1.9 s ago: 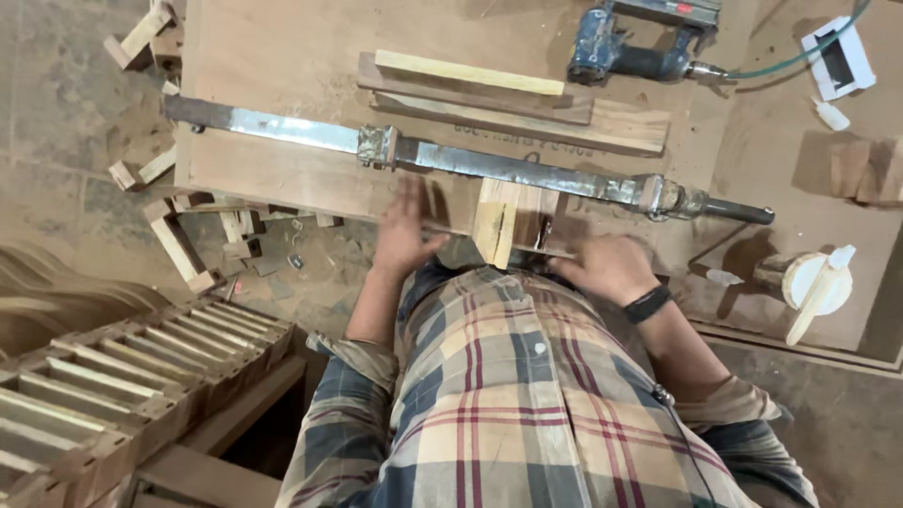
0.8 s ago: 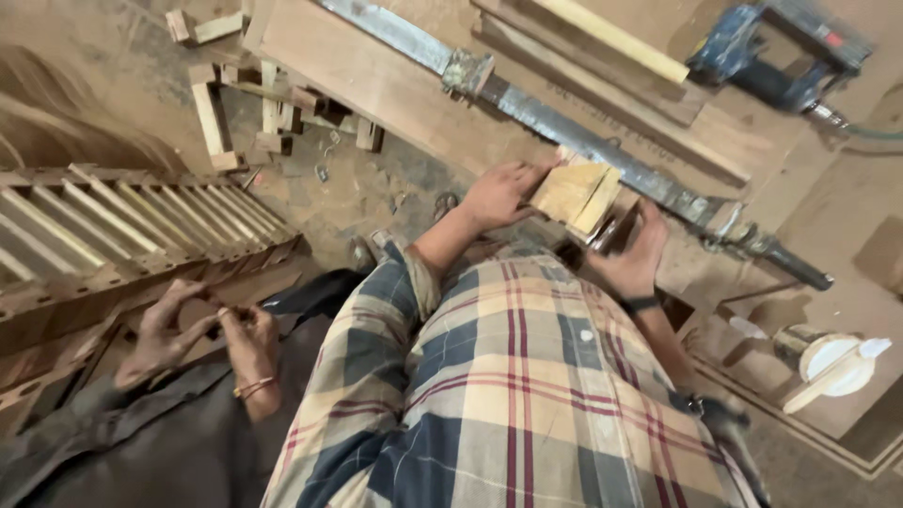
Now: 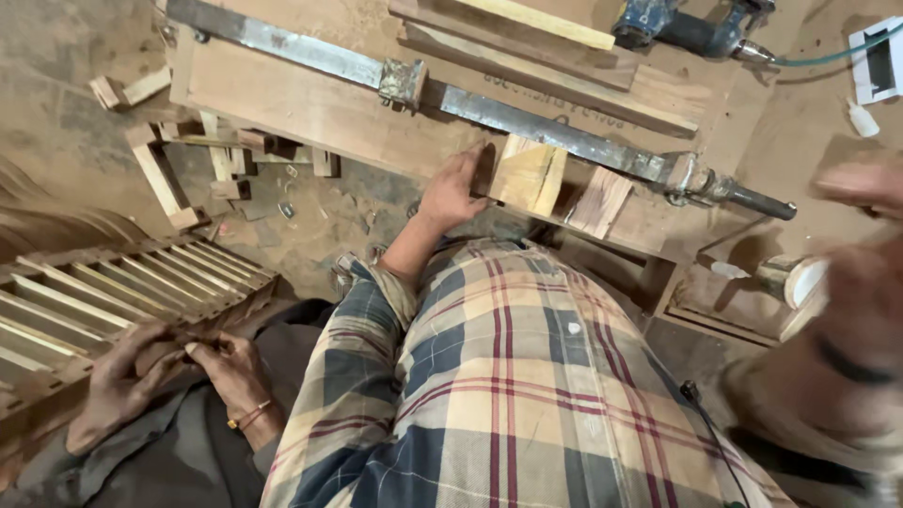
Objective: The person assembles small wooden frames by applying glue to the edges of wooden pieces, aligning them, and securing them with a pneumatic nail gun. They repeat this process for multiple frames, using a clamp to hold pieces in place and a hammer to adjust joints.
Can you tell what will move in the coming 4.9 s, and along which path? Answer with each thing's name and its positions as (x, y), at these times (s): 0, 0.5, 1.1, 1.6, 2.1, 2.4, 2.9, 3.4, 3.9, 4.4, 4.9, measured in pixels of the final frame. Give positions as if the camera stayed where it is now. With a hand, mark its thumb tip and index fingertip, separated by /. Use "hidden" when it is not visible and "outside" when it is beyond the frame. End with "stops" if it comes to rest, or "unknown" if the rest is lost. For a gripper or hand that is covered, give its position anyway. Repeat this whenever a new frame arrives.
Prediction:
yellow wooden rail with end block: (531, 175) (538, 177) (549, 172) (544, 188) (538, 188) (534, 178) hidden hidden hidden (532, 211) (524, 196)
mortised wooden block: (600, 202) (601, 203) (628, 201) (663, 166) (608, 164) (606, 156) (621, 178) (676, 117) (632, 182) (608, 217) (632, 193)
left hand: (491, 200)/(483, 138) (478, 187)/(471, 156) (506, 209)/(511, 132) (547, 235)/(569, 148) (540, 237)/(550, 130) (541, 224)/(550, 126) (555, 238)/(561, 142) (554, 195)/(587, 134) (591, 245)/(605, 223) (506, 227)/(499, 185) (508, 183)/(508, 204)
right hand: (760, 249)/(849, 203) (589, 242)/(643, 181) (622, 231)/(654, 179) (642, 244)/(727, 136) (603, 228)/(606, 128) (609, 240)/(605, 128) (604, 249)/(622, 138) (507, 216)/(495, 135) (580, 248)/(557, 190) (658, 287)/(669, 265) (656, 298)/(687, 198)

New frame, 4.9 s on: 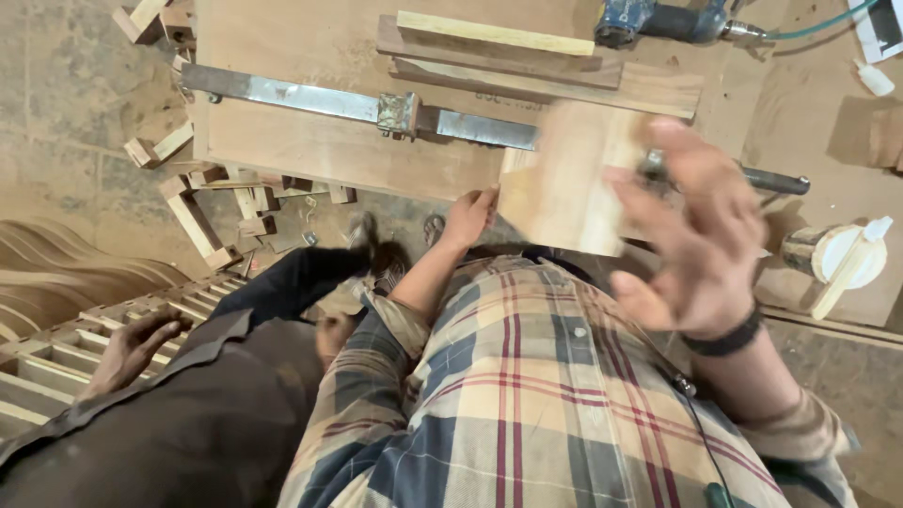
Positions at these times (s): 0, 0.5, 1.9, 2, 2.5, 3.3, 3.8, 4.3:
yellow wooden rail with end block: (516, 190) (612, 223) (611, 162) (622, 158) (599, 162) (533, 89) (630, 31) (625, 55)
mortised wooden block: (581, 176) (764, 233) (706, 171) (696, 177) (700, 170) (582, 118) (621, 123) (635, 125)
left hand: (498, 180)/(502, 200) (522, 214)/(494, 197) (669, 199)/(654, 140) (685, 192)/(669, 138) (599, 183)/(595, 141) (560, 189)/(543, 99) (644, 90)/(622, 65) (653, 111)/(629, 78)
right hand: (602, 265)/(616, 175) (769, 258)/(797, 236) (722, 225)/(723, 212) (717, 208)/(724, 193) (714, 168)/(713, 161) (621, 119)/(635, 66) outside outside

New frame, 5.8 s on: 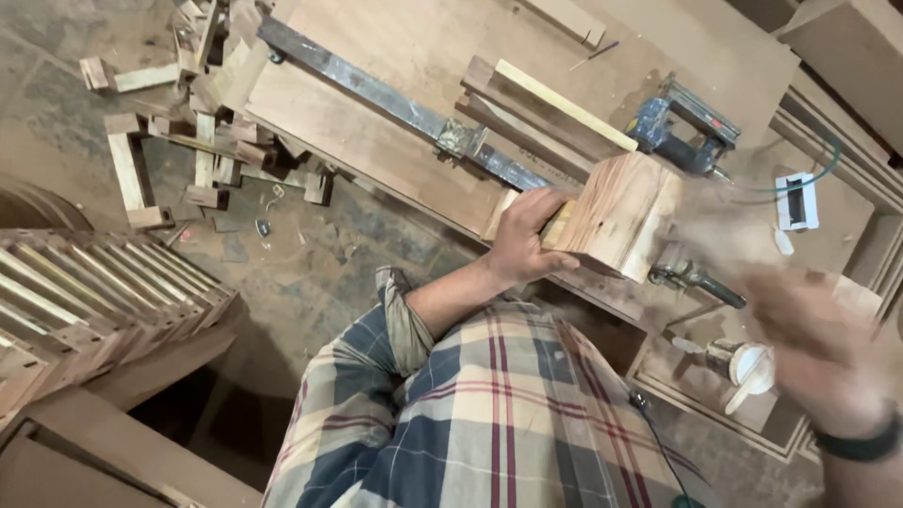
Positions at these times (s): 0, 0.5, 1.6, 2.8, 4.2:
yellow wooden rail with end block: (556, 226) (550, 239) (525, 252) (521, 246) (520, 267)
mortised wooden block: (621, 214) (621, 228) (580, 288) (604, 296) hidden
wooden-handled hammer: (734, 254) (649, 287) (577, 350) (621, 324) (534, 207)
left hand: (575, 268)/(573, 196) (563, 279)/(569, 204) (490, 258)/(484, 240) (425, 219)/(408, 189) (441, 243)/(443, 200)
right hand: (736, 312)/(725, 276) (701, 345)/(689, 303) (559, 378)/(564, 370) (597, 336)/(604, 351) (546, 243)/(539, 212)

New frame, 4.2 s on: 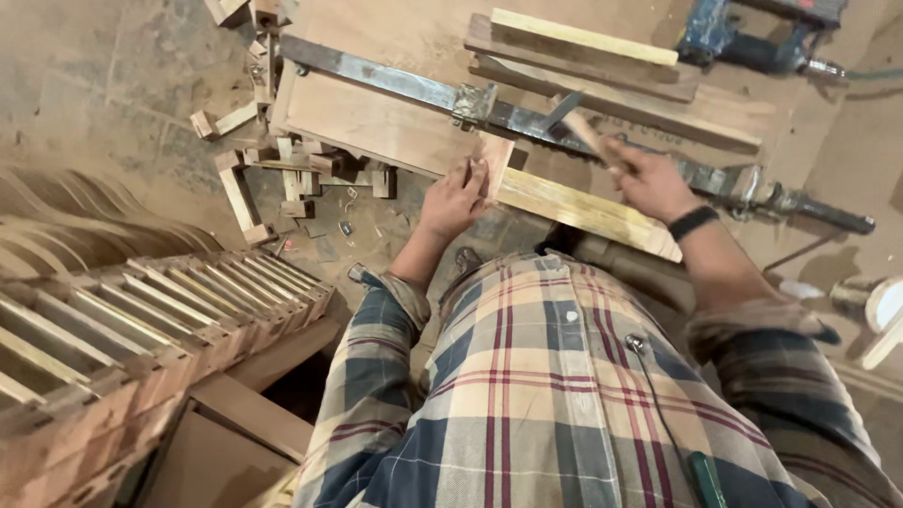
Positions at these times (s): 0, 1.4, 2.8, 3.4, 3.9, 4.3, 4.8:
yellow wooden rail with end block: (581, 210) (564, 217) (584, 174) (563, 206) (592, 160) (604, 131) (590, 131)
mortised wooden block: hidden (673, 237) (684, 198) (681, 236) (708, 190) (717, 162) (704, 154)
wooden-handled hammer: (595, 144) (695, 242) outside stops
long steel bar clamp: (550, 131) (550, 131) (550, 131) (550, 131) (550, 131) (492, 101) (455, 85)
left hand: (493, 199)/(486, 154) (489, 216)/(460, 163) (497, 186)/(468, 162) (472, 212)/(446, 179) (486, 161)/(464, 119) (490, 133)/(470, 72) (531, 38)/outside
right hand: (608, 178)/(596, 146) (664, 267)/(674, 262) (714, 181)/(725, 173) (652, 263)/(681, 265) (680, 217)/(707, 223) (693, 189)/(718, 203) (662, 199)/(684, 182)

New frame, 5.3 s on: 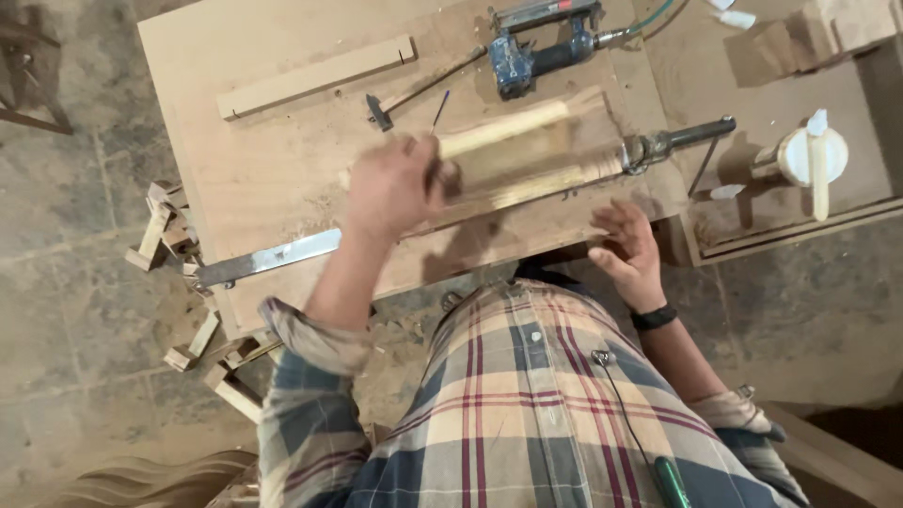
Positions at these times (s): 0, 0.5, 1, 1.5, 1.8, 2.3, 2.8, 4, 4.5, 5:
yellow wooden rail with end block: (529, 189) (529, 189) (529, 189) (529, 189) (529, 189) (529, 189) (529, 189) (499, 179) (506, 173) (504, 169)
mortised wooden block: (602, 152) (602, 152) (602, 152) (602, 152) (602, 152) (602, 152) (602, 152) (597, 135) (600, 122) (598, 119)
dark board with yellow wood strip: (487, 148) (520, 258) (522, 222) (521, 226) (517, 224) (515, 225) (513, 225) (508, 195) stops
left hand: (442, 168)/(425, 160) (432, 268)/(405, 252) (450, 262)/(439, 248) (451, 263)/(447, 248) (449, 256)/(440, 241) (440, 241)/(429, 236) (436, 240)/(434, 248) (494, 244)/(479, 169) (496, 198)/(481, 155) (497, 192)/(482, 153)
right hand: (598, 251)/(616, 210) (591, 242)/(584, 241) (589, 197)/(581, 196) (596, 209)/(593, 214) (589, 208)/(591, 218) (564, 205)/(563, 217) (567, 200)/(563, 201) (580, 230)/(594, 165) (579, 203)/(560, 133) (575, 190)/(562, 131)

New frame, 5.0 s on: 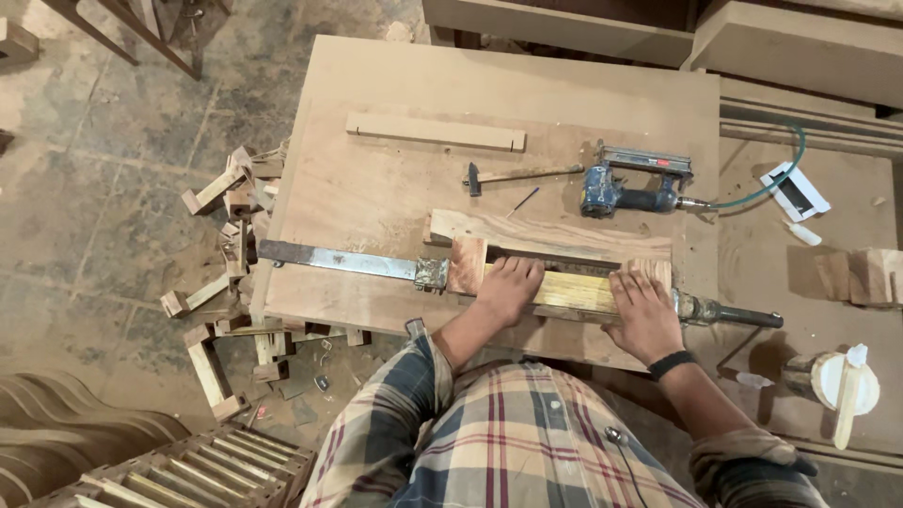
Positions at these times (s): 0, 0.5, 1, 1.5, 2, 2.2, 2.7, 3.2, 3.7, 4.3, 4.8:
yellow wooden rail with end block: (557, 288) (546, 295) (559, 293) (591, 285) (579, 288) (572, 283) (572, 284) (581, 288) (602, 288) (614, 284) (608, 285)
mortised wooden block: (650, 279) (646, 290) (655, 290) (677, 279) (663, 291) (656, 288) (657, 290) (667, 289) (691, 288) stops
left hand: (536, 299)/(538, 261) (561, 319)/(567, 280) (546, 319)/(562, 273) (488, 309)/(510, 266) (509, 300)/(521, 259) (521, 325)/(522, 262) (543, 299)/(564, 258) (560, 307)/(580, 267) (560, 324)/(587, 270) (575, 317)/(597, 266) (569, 318)/(594, 267)
right hand: (606, 328)/(614, 274) (602, 336)/(612, 280) (606, 341)/(618, 282) (633, 336)/(624, 283) (617, 339)/(639, 271) (613, 335)/(642, 272) (620, 341)/(641, 274) (633, 323)/(694, 275) (776, 374)/(781, 364) (773, 304)/(768, 305) (794, 261)/(785, 250)

